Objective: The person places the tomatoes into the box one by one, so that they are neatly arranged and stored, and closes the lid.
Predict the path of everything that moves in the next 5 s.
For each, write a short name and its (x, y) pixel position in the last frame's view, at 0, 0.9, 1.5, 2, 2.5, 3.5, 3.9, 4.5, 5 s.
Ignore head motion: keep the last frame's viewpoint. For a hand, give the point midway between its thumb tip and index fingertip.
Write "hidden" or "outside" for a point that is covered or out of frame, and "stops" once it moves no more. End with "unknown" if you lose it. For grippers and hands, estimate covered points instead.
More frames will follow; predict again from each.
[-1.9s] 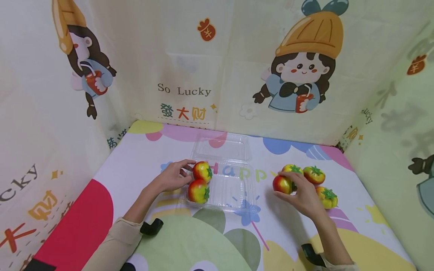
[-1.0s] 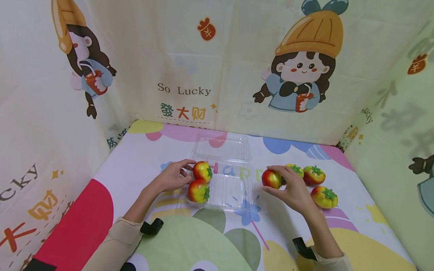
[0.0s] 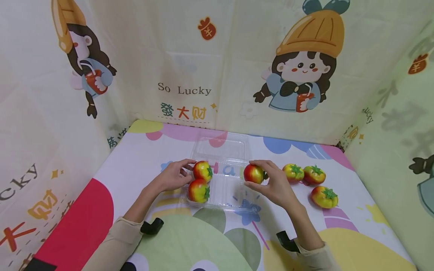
red and yellow tomato: (254, 174) (238, 175) (232, 173) (227, 173) (223, 174) stops
right hand: (248, 175) (232, 176) (226, 174) (221, 174) (217, 175) (216, 173) (218, 170) (222, 168) (233, 165)

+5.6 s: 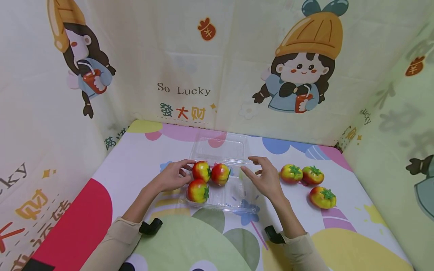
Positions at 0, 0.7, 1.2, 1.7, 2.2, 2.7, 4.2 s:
right hand: (245, 164) (259, 167) (269, 167) (277, 168) (284, 168) (288, 169) (289, 174)

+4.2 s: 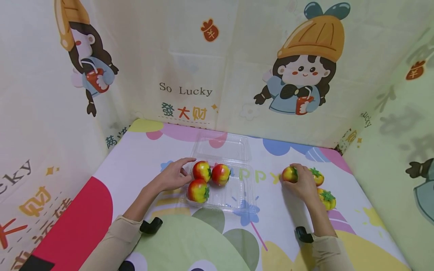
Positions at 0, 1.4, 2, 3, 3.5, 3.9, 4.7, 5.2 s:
red and yellow tomato: (290, 175) (276, 172) (267, 171) (250, 172) (242, 175) (238, 179) (230, 184) (226, 188)
right hand: (289, 175) (275, 173) (265, 173) (248, 174) (240, 178) (236, 182) (229, 186) (224, 191)

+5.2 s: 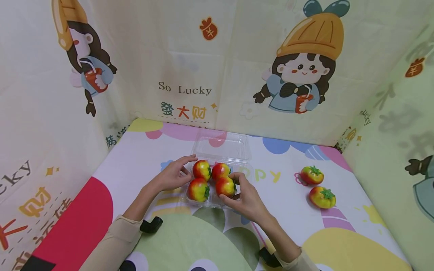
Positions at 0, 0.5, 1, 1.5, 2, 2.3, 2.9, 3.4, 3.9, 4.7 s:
right hand: (224, 190) (220, 193) (218, 194) (222, 191) (236, 182) (243, 179) (256, 172) (267, 168) (275, 166) (288, 166)

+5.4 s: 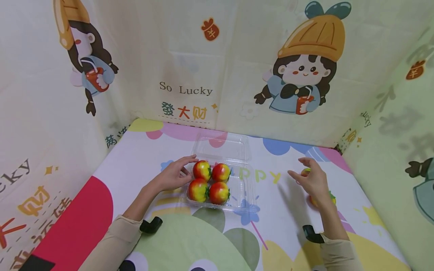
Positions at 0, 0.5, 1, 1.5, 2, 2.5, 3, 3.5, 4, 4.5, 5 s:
red and yellow tomato: (308, 172) (308, 172) (308, 172) (311, 176) (311, 176) (311, 176) (311, 176) (310, 171) (306, 172) (297, 172) (289, 173)
right hand: (297, 167) (302, 167) (307, 170) (309, 172) (311, 174) (311, 176) (311, 176) (311, 171) (305, 171) (296, 172) (288, 173)

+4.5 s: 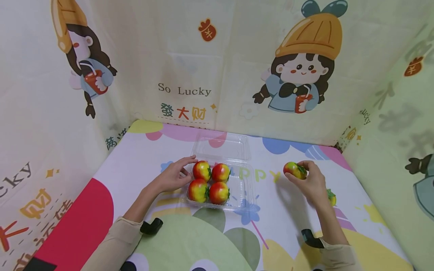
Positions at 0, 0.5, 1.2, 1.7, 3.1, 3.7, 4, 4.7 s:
red and yellow tomato: (294, 171) (286, 172) (277, 172) (273, 170) (260, 169) (255, 168) (251, 169) (246, 169)
right hand: (295, 171) (288, 172) (278, 173) (273, 171) (258, 168) (252, 167) (249, 168) (244, 169)

